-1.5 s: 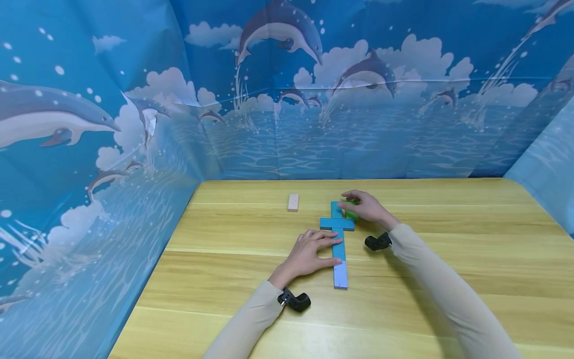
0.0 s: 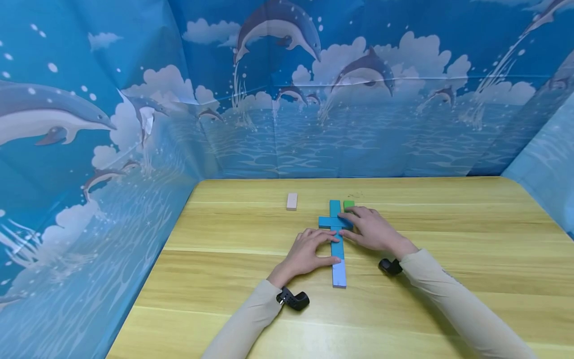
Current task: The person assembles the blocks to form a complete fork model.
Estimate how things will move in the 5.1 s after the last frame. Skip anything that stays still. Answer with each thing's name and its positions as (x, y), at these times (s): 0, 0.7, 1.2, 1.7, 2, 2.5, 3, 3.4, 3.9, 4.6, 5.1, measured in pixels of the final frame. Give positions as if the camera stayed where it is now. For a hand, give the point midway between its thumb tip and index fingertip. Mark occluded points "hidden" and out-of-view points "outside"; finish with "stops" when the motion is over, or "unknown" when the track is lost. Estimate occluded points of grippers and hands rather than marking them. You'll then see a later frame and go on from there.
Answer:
pale pink rectangular block: (291, 201) (291, 201) (291, 201) (291, 201) (291, 201) (291, 201) (291, 201) (291, 201) (291, 201) (294, 202) (305, 207)
left hand: (349, 249) (349, 250) (349, 250) (349, 249) (349, 249) (350, 249) (351, 248) (337, 227) (304, 197) (302, 195) (313, 201)

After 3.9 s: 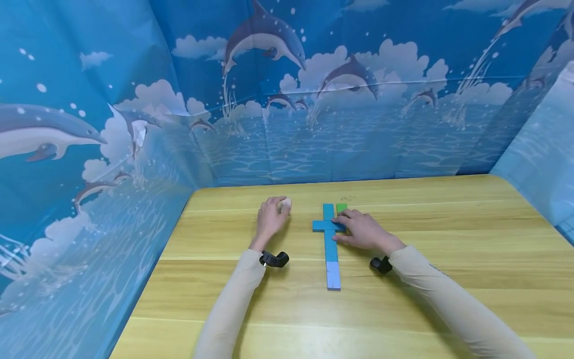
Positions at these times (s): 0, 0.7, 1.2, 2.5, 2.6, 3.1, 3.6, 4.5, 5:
pale pink rectangular block: (286, 205) (287, 207) (298, 211) (314, 211) stops
left hand: (297, 201) (295, 199) (306, 205) (322, 206) stops

